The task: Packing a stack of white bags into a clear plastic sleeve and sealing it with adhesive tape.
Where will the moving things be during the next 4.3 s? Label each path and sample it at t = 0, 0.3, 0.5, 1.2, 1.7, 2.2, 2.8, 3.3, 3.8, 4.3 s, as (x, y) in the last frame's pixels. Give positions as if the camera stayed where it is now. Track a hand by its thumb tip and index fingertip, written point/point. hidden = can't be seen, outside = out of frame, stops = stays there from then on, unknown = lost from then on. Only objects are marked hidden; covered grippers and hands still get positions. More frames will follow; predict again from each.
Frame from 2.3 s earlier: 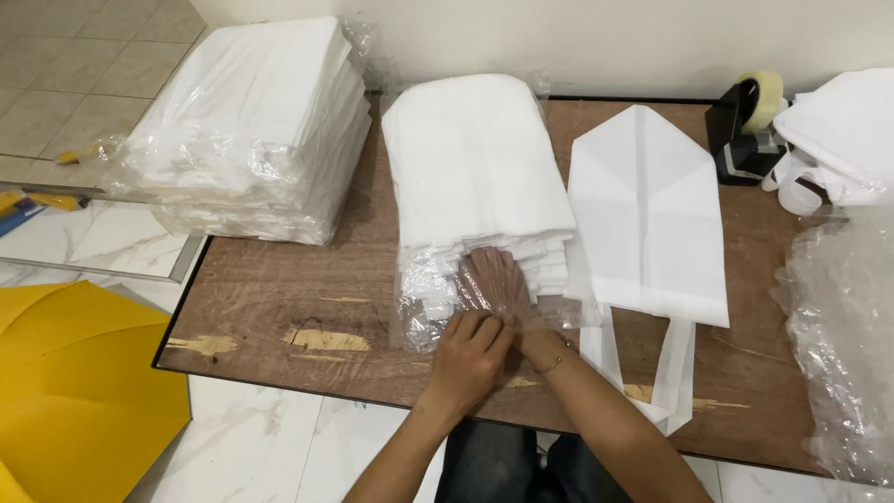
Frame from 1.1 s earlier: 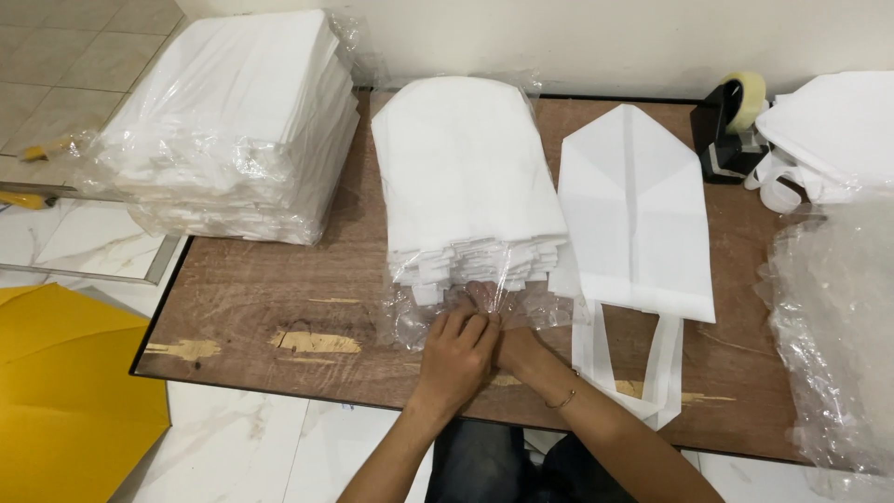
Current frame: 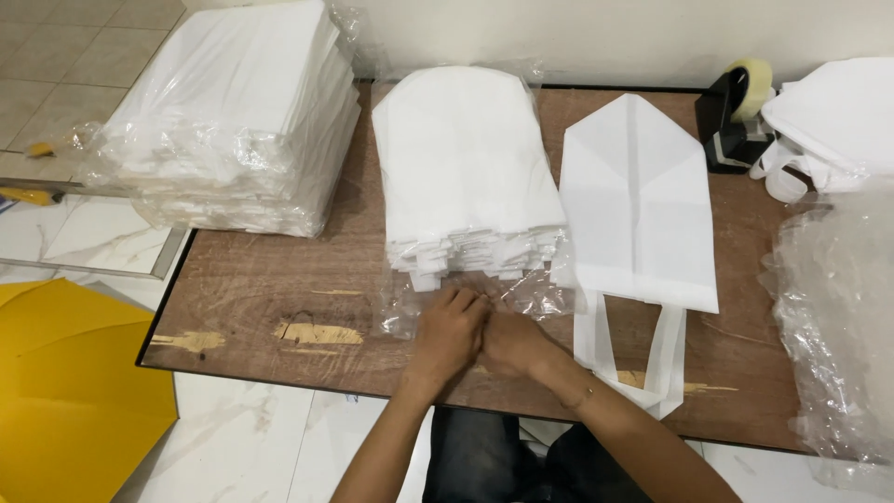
white tote bags with loop handles: (637, 211) (637, 211) (637, 211) (643, 211) (684, 227) (703, 243) (684, 262) (678, 276) (697, 299) (659, 296)
left hand: (479, 309)/(486, 303) (475, 290)/(483, 283) (474, 298)/(481, 284) (491, 291)/(486, 283) (513, 325)/(499, 280) (617, 331)/(646, 325) (629, 366)/(649, 352) (620, 395)/(639, 358) (692, 311)/(677, 325) (567, 429)/(608, 391)
right hand: (477, 355)/(482, 333) (547, 376)/(533, 343) (671, 278)/(714, 252) (686, 278)/(709, 290) (786, 273)/(828, 236) (838, 305)/(822, 284) (771, 377)/(780, 314) (785, 400)/(787, 353) (770, 435)/(785, 402) (754, 487)/(743, 465)

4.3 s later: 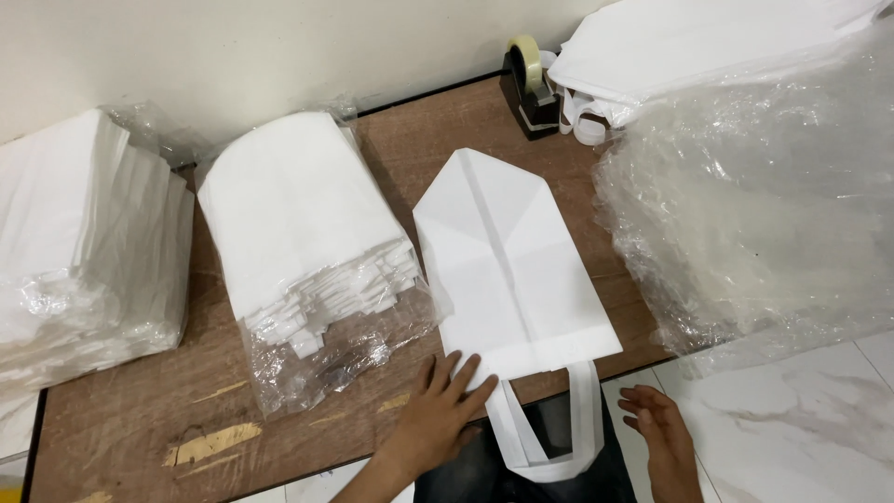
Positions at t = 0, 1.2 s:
white tote bags with loop handles: (510, 272) (488, 235)
left hand: (478, 429)/(494, 379) (439, 291)/(465, 290)
right hand: (642, 408)/(635, 389) (589, 269)/(589, 242)

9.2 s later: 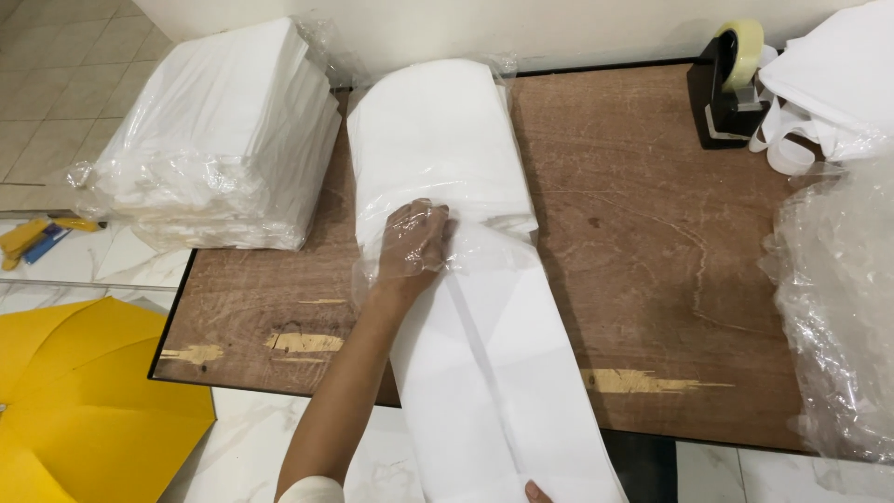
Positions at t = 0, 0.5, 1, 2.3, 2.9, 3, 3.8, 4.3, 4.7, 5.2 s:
white tote bags with loop handles: (489, 370) (488, 369) (481, 346) (468, 333) (463, 324) (464, 319) (456, 299) (460, 279) (453, 256) (436, 209)
clear plastic sleeve of stacked white bags: (440, 177) (435, 180) (436, 183) (434, 183) (436, 184) (436, 184) (431, 183) (437, 180) (430, 184) (420, 185)
left hand: (456, 223)/(448, 220) (485, 260)/(449, 222) (487, 239)/(449, 191) (503, 226)/(455, 181) (499, 226)/(459, 183) (500, 226)/(459, 182) (487, 208)/(437, 168) (502, 223)/(464, 180) (507, 273)/(479, 217) (418, 290)/(423, 282)

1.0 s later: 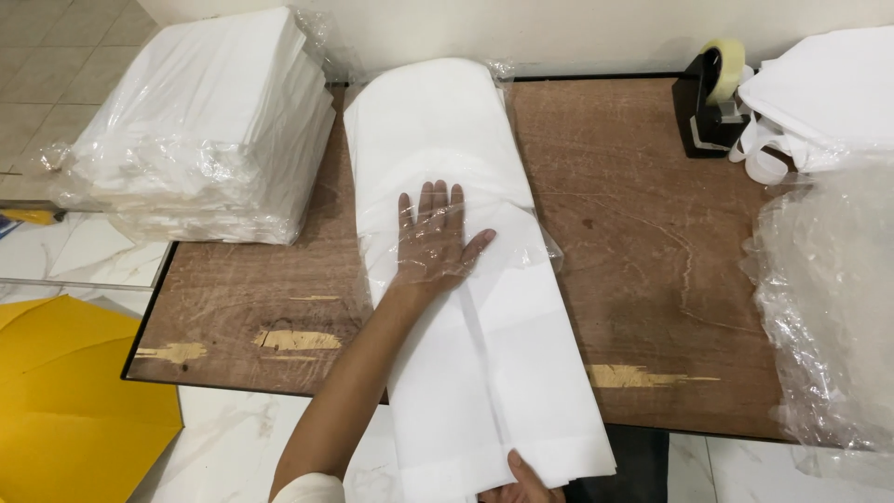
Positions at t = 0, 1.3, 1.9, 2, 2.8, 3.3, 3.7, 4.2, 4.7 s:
white tote bags with loop handles: (483, 340) (469, 327) (464, 317) (466, 312) (458, 293) (462, 273) (456, 250) (443, 201) (424, 170)
clear plastic sleeve of stacked white bags: (441, 176) (438, 177) (439, 178) (440, 177) (435, 177) (441, 174) (436, 177) (430, 176) (423, 176)
left hand: (490, 234)/(455, 185) (506, 221)/(457, 176) (502, 221)/(461, 178) (504, 221)/(462, 177) (491, 203)/(440, 162) (505, 219)/(466, 176) (512, 266)/(482, 212) (424, 281)/(429, 273) (433, 283)/(433, 271)

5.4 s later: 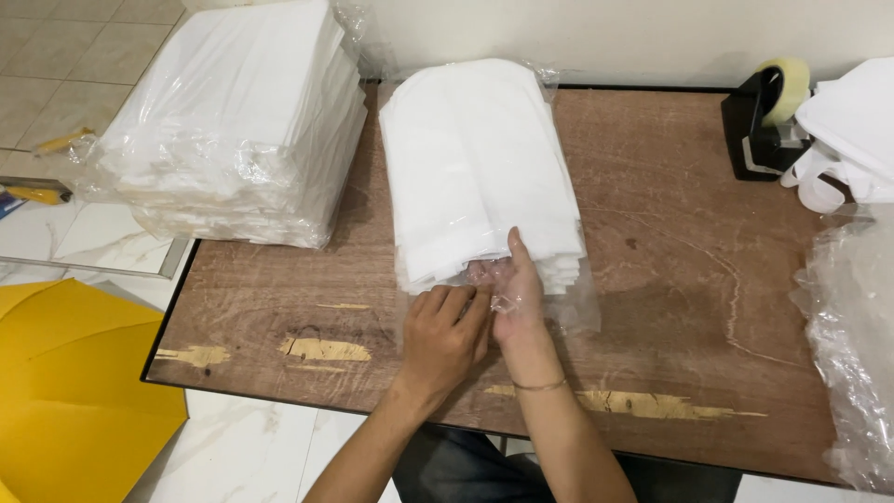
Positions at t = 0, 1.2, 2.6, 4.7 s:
white tote bags with loop handles: (475, 168) (472, 152) stops
left hand: (486, 305)/(488, 293) (479, 319)/(487, 299) (487, 321)/(493, 308) (484, 347)/(485, 323)
right hand: (519, 227)/(491, 258) (483, 238)/(460, 211) (453, 328)/(471, 268) (466, 313)/(469, 321)

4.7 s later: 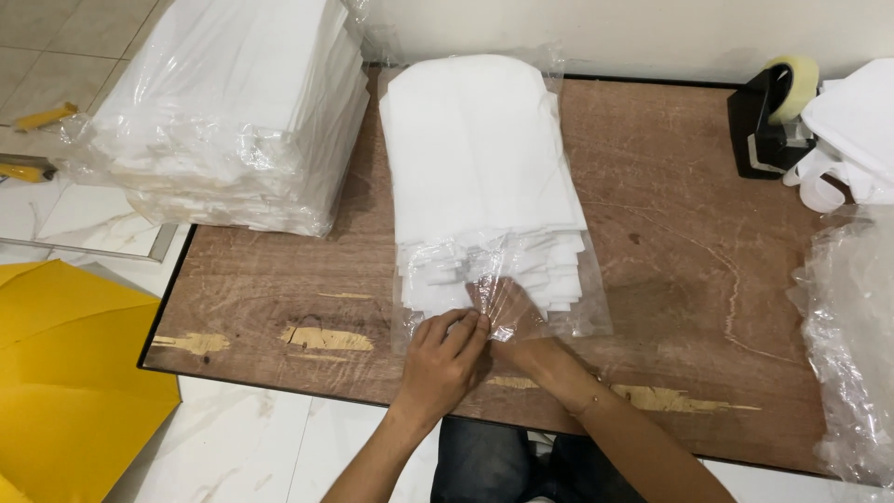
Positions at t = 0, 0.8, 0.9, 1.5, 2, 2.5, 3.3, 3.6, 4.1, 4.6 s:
left hand: (486, 344)/(487, 321) (480, 341)/(488, 319) (479, 340)/(487, 317) (477, 330)/(483, 313) (472, 312)/(478, 292) (476, 308)/(481, 290) (469, 304)/(476, 293) (469, 313)/(475, 304) (476, 308)/(478, 290) (448, 304)/(447, 287)
right hand: (465, 308)/(469, 317) (470, 291)/(475, 271) (469, 294)/(475, 269) (473, 296)/(469, 277) (482, 359)/(484, 323) (528, 296)/(521, 290) (532, 302)/(525, 294) stops

